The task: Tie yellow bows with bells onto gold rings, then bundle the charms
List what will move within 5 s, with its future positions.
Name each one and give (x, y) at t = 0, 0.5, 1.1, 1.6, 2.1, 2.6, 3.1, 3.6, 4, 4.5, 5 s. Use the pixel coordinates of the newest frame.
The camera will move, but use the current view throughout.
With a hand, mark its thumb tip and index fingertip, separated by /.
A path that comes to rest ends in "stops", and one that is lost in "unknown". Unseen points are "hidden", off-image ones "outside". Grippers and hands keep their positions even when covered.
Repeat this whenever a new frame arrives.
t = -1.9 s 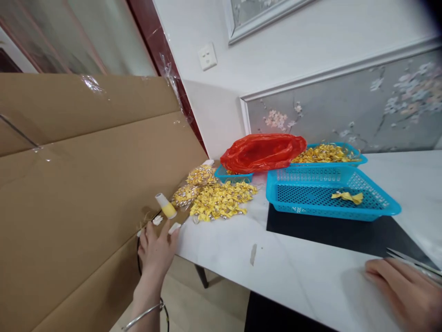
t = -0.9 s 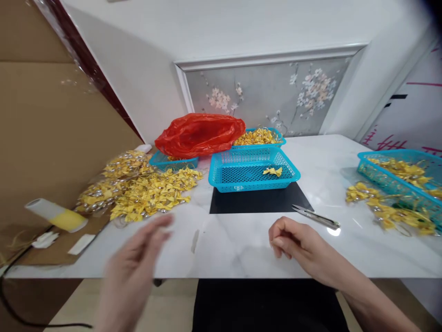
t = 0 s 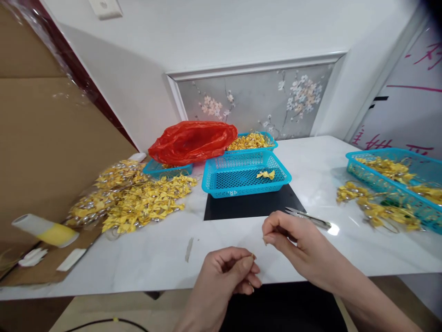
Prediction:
thin yellow thread: (260, 251) (256, 256) (258, 266) (261, 267) (264, 275) (320, 215) (333, 223) (348, 232) (361, 240) (295, 272) (274, 278)
yellow bow with bell on gold ring: (262, 174) (262, 174) (262, 174) (262, 174) (262, 174) (262, 174) (261, 169) (259, 154) (303, 202) (271, 238) (264, 248)
left hand: (258, 255)/(258, 267) (219, 249)/(218, 266) (255, 269)/(266, 283) (246, 273)/(229, 279) (243, 273)/(225, 274) (278, 205)/(269, 204) (269, 160)/(267, 156) (267, 152)/(264, 149) (316, 201)/(313, 184) (266, 237)/(261, 228) (251, 228)/(257, 224)
right hand: (268, 233)/(271, 244) (267, 250)/(266, 266) (281, 254)/(267, 264) (297, 248)/(301, 264) (294, 257)/(299, 281) (359, 219)/(360, 233) unknown

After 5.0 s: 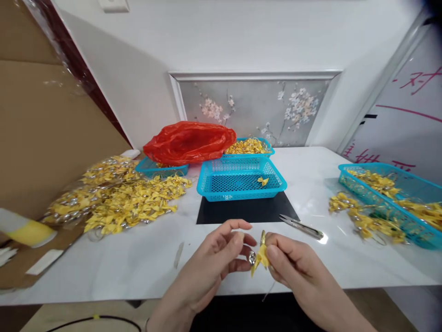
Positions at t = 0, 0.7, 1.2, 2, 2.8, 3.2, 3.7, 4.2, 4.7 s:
thin yellow thread: (269, 290) (275, 285) (277, 293) (281, 273) (277, 281) (271, 306) (265, 302) stops
yellow bow with bell on gold ring: (259, 256) (259, 258) (266, 267) (254, 257) (253, 261) (256, 259) stops
left hand: (247, 235)/(253, 231) (243, 232)/(248, 222) (275, 264)/(271, 268) (253, 237)/(254, 254) (259, 244)/(254, 261) (254, 238)/(258, 252) (257, 253)/(249, 245) (262, 263)/(252, 248) (258, 266)/(253, 250)
right hand: (266, 243)/(276, 272) (269, 251)/(268, 270) (269, 251)/(275, 272) (264, 270)/(264, 279) (273, 254)/(268, 264) (257, 261)/(261, 286) (257, 264)/(262, 285) (260, 270)/(264, 292) (260, 269)/(265, 292)

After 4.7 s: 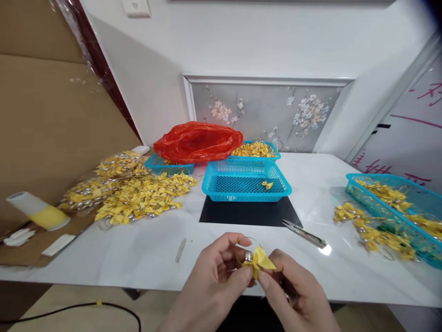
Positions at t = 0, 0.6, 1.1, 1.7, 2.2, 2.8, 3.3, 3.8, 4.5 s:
thin yellow thread: (264, 301) (266, 304) (261, 302) (271, 292) (274, 288) hidden hidden (280, 281) hidden
yellow bow with bell on gold ring: (256, 259) (261, 260) (262, 262) (263, 265) (264, 262) (268, 269) (270, 271) (256, 261) (240, 230)
left hand: (258, 265)/(254, 250) (262, 266)/(254, 238) (260, 266)/(253, 244) (262, 260)/(256, 233) (264, 250)/(255, 227) (281, 292)/(277, 271) (282, 311)/(273, 274) (253, 255)/(248, 255) (243, 253)/(230, 219)
right hand: (260, 268)/(263, 292) (263, 269)/(262, 288) (265, 269)/(262, 283) (271, 254)/(271, 279) (273, 253)/(271, 276) (275, 263)/(272, 287) (278, 269)/(274, 288) (287, 258)/(272, 257) (272, 245)/(257, 244)

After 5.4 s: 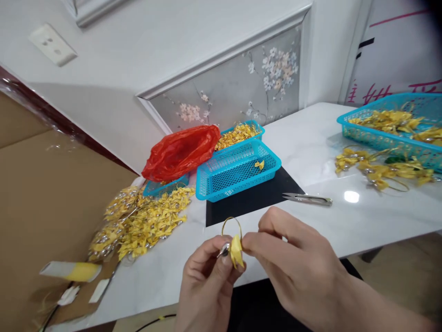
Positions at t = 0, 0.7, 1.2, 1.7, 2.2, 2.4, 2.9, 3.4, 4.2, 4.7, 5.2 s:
thin yellow thread: hidden (272, 278) (266, 278) (270, 273) (270, 277) (271, 276) (273, 278) (273, 280) (254, 291) (246, 276) (262, 255)
yellow bow with bell on gold ring: (233, 249) (249, 245) (248, 244) (250, 247) (250, 249) (250, 248) (250, 249) (249, 250) (249, 253) (246, 249) (241, 252)
left hand: (235, 252)/(227, 243) (244, 243)/(249, 248) (247, 250)/(250, 250) (248, 252)/(250, 253) (248, 251)/(251, 254) (248, 253)/(250, 256) (243, 256)/(250, 250) (237, 245)/(248, 251) (255, 257)/(252, 257) (252, 253)/(247, 251) (245, 257)/(239, 251)
right hand: (259, 240)/(247, 261) (266, 248)/(253, 258) (260, 246)/(249, 253) (266, 244)/(251, 252) (263, 247)/(251, 255) (263, 247)/(252, 255) (263, 249)/(260, 260) (265, 252)/(255, 260) (274, 245)/(264, 248) (259, 287)/(252, 315) (305, 255)/(299, 275)

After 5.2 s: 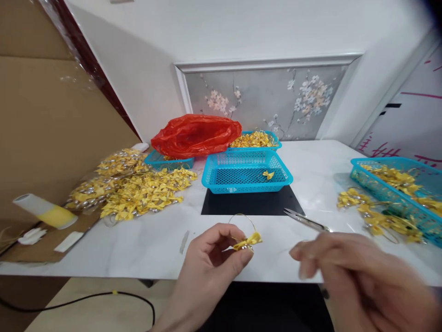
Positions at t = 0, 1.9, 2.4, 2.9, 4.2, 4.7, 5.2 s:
thin yellow thread: (273, 251) (270, 268) (256, 268) (262, 289) (262, 255) (262, 258) (268, 252)
yellow bow with bell on gold ring: (248, 243) (266, 249) (259, 254) (266, 267) (252, 247) (254, 248) (256, 252)
left hand: (252, 249)/(245, 241) (258, 259)/(272, 255) (258, 259)/(257, 255) (264, 263)/(265, 266) (251, 238)/(252, 248) (252, 239)/(253, 249) (252, 242)/(254, 252)
right hand: (321, 260)/(312, 276) (281, 255)/(275, 261) (270, 264)/(270, 270) (267, 248)/(260, 249) (286, 259)/(271, 261) (276, 256)/(266, 263) (281, 249)/(274, 257)

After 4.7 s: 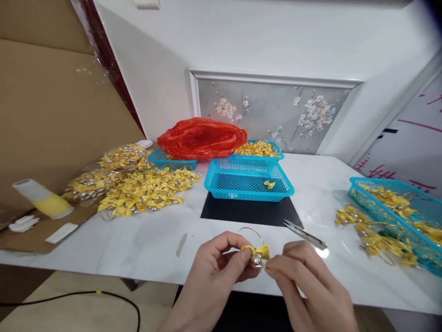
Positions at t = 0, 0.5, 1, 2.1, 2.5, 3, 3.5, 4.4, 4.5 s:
thin yellow thread: (264, 266) (271, 261) (277, 252) hidden hidden hidden hidden hidden hidden
yellow bow with bell on gold ring: (257, 255) (259, 260) (258, 265) (263, 274) (266, 271) (267, 281) (268, 272) (260, 253) (265, 257)
left hand: (256, 245)/(256, 256) (255, 249)/(256, 259) (257, 252)/(255, 262) (258, 249)/(260, 277) (265, 256)/(258, 259) (263, 253)/(262, 259) (270, 263)/(261, 241) (251, 241)/(258, 241) (251, 241)/(260, 243)
right hand: (278, 265)/(269, 271) (283, 259)/(276, 266) (288, 244)/(285, 252) (272, 260)/(272, 284) (275, 256)/(274, 281) (274, 261)/(272, 287) (275, 257)/(274, 284) (280, 260)/(266, 249) (283, 256)/(268, 246)

